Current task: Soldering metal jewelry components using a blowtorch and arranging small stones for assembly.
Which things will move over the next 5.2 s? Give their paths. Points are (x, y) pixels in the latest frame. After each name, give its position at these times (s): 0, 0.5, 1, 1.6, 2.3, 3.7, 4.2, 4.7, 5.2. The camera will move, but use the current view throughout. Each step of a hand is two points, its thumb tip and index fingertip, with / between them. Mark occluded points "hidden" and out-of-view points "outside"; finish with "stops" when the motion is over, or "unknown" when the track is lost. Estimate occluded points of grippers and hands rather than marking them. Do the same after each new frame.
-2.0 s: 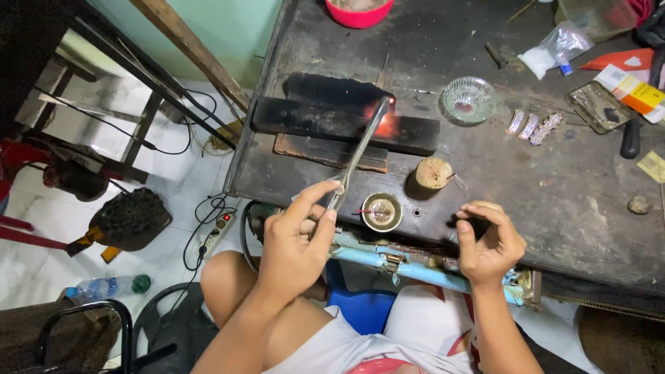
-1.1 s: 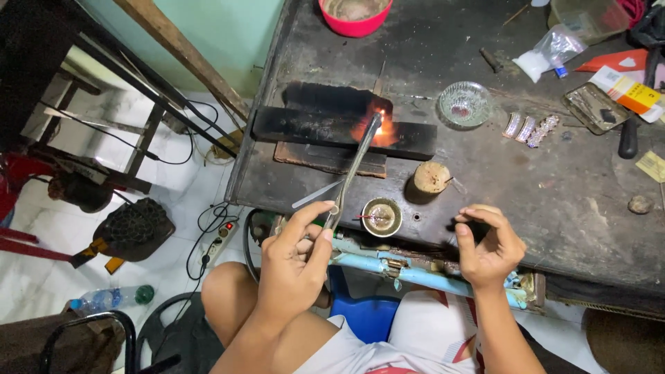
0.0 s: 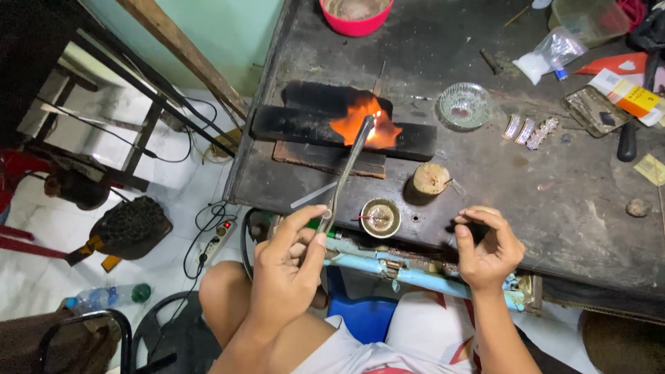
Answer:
metal blowtorch: (335, 199) (340, 187) (329, 195) (341, 194) (333, 197) (333, 184) (327, 191) (331, 197) (332, 198)
left hand: (321, 243)/(324, 210) (325, 229)/(331, 194) (316, 238)/(319, 204) (327, 235)/(332, 200) (321, 239)/(323, 207) (319, 226)/(321, 195) (316, 235)/(317, 202) (319, 237)/(323, 204) (321, 238)/(324, 203)
right hand: (461, 225)/(469, 216) (457, 225)/(467, 216) (459, 224)/(466, 215) (456, 226)/(465, 217) (298, 363)/(277, 309) (434, 203)/(447, 175) (444, 207)/(461, 181) stops

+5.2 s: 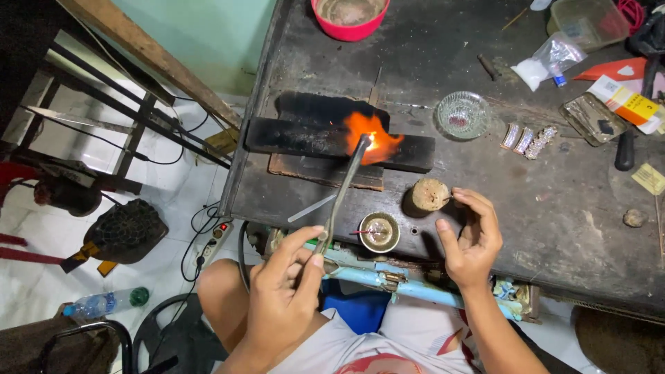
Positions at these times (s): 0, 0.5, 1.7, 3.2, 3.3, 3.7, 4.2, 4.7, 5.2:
metal blowtorch: (329, 223) (326, 220) (319, 221) (325, 231) (325, 231) (332, 233) (366, 232) (302, 214) (300, 204)
left hand: (319, 265)/(321, 230) (315, 262)/(316, 228) (311, 262)/(309, 229) (317, 268)/(317, 239) (315, 269)/(316, 238) (327, 271)/(334, 241) (347, 274)/(365, 240) (296, 246)/(288, 215) (290, 233)/(283, 199)

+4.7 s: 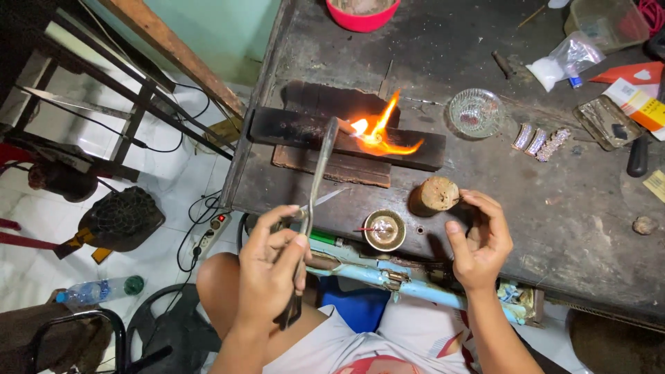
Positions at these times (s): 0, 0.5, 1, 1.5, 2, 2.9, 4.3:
metal blowtorch: (310, 208) (308, 198) (359, 212) (355, 214) (301, 198) (121, 209) hidden
left hand: (302, 241)/(295, 208) (297, 226)/(290, 192) (329, 252)/(335, 214) (339, 247)/(353, 214) (289, 221)/(287, 194) (162, 240)/(124, 214) (335, 252)/(330, 250)
right hand: (451, 224)/(465, 199) (449, 224)/(464, 198) (451, 223)/(467, 198) (452, 222)/(467, 197) (449, 219)/(467, 198) (455, 223)/(472, 204) (463, 332)/(470, 317)

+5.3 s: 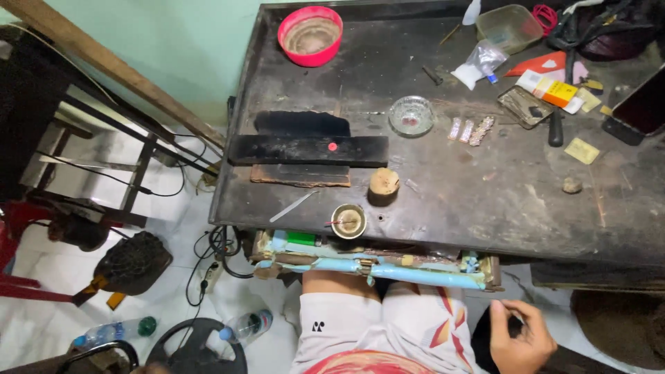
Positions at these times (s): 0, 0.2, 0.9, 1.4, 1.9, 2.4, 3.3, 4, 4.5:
light blue drawer: (372, 261) (372, 261) (364, 290) (363, 300) stops
metal tweezers: (294, 205) (294, 205) (294, 205) (294, 205) (291, 213) (297, 192) (306, 181) (309, 168) (311, 167)
left hand: (179, 348)/(175, 343) (95, 372)/(85, 370) (63, 355)/(55, 356) (249, 241)/(248, 231) (282, 219)/(282, 214) (291, 192)/(292, 187) (297, 185)/(297, 181) (299, 168)/(301, 166) (301, 167)/(304, 165)
right hand: (495, 303)/(503, 303) (434, 293)/(441, 284) (420, 355)/(417, 340) outside/(410, 322) (390, 266)/(392, 250) (401, 226)/(402, 228) stops

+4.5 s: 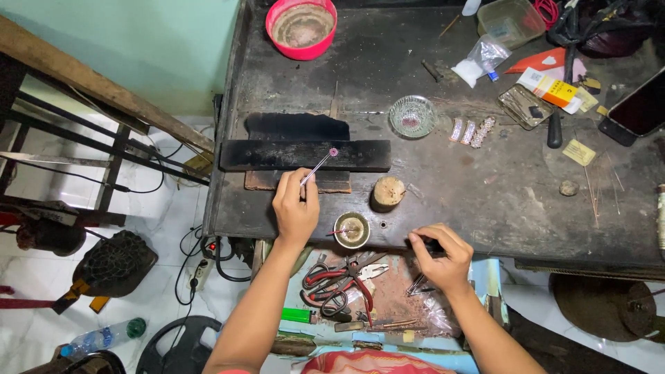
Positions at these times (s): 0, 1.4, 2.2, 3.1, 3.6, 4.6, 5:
metal tweezers: (315, 169) (313, 169) hidden (304, 201) (304, 205) (317, 210) (314, 210)
small round jewelry piece: (334, 152) (333, 153) hidden (429, 229) (426, 209) (426, 210) (439, 205)
ribbed glass bowl: (412, 117) (413, 124) (435, 244) (435, 225) (434, 208) (435, 207) (446, 203)
left hand: (309, 174)/(312, 172) (307, 175)/(311, 173) (402, 246)/(406, 244) (301, 203)/(303, 203) (301, 207)/(303, 206) (310, 213)/(313, 212) (307, 210)/(307, 207)
right hand: (413, 231)/(414, 236) (408, 150)/(428, 88) (432, 278)/(454, 203) (424, 253)/(459, 189) (417, 231)/(464, 175) (412, 225)/(471, 181) (416, 219)/(473, 183)

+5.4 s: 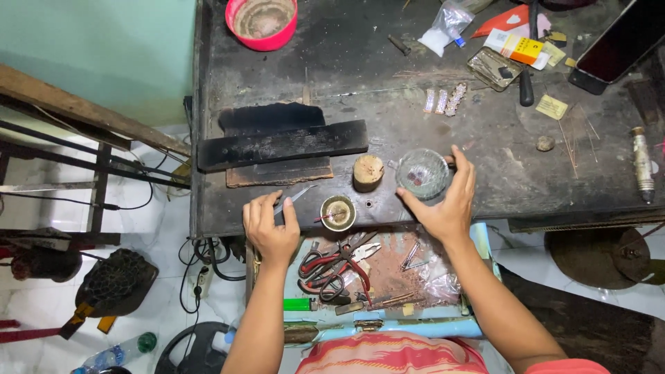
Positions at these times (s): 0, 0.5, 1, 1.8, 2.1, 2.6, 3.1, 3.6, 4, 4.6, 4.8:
small round jewelry piece: (418, 179) (406, 190) (405, 193) (404, 197) hidden hidden hidden hidden (404, 197) stops
ribbed glass bowl: (423, 175) (411, 185) (410, 187) (409, 193) stops
small brass cup with brush: (338, 213) (338, 213) (338, 213) (338, 213) (341, 212) (326, 150) (396, 95) stops
long black soldering block: (283, 145) (283, 145) (283, 145) (283, 145) (283, 145) (283, 145) (283, 145) (283, 145) (282, 146) (282, 122) (281, 111)
scorched clay tile: (274, 145) (274, 145) (274, 145) (274, 145) (274, 145) (274, 145) (274, 145) (274, 145) (275, 147) (274, 123) (273, 112)
left hand: (286, 196)/(282, 194) (287, 195)/(282, 191) (286, 193)/(283, 189) (314, 208)/(300, 189) (354, 229)/(337, 189) (333, 169)/(325, 120) (396, 111)/(399, 72) (300, 199)/(244, 183) (306, 187)/(246, 175) (304, 162)/(244, 150) (304, 149)/(242, 138)
right hand: (399, 191)/(451, 149) (392, 208)/(439, 153) (392, 211)/(434, 158) (394, 218)/(435, 159) (395, 224)/(432, 159) (397, 227)/(430, 160) (398, 227)/(430, 162) (398, 222)/(432, 159) stops

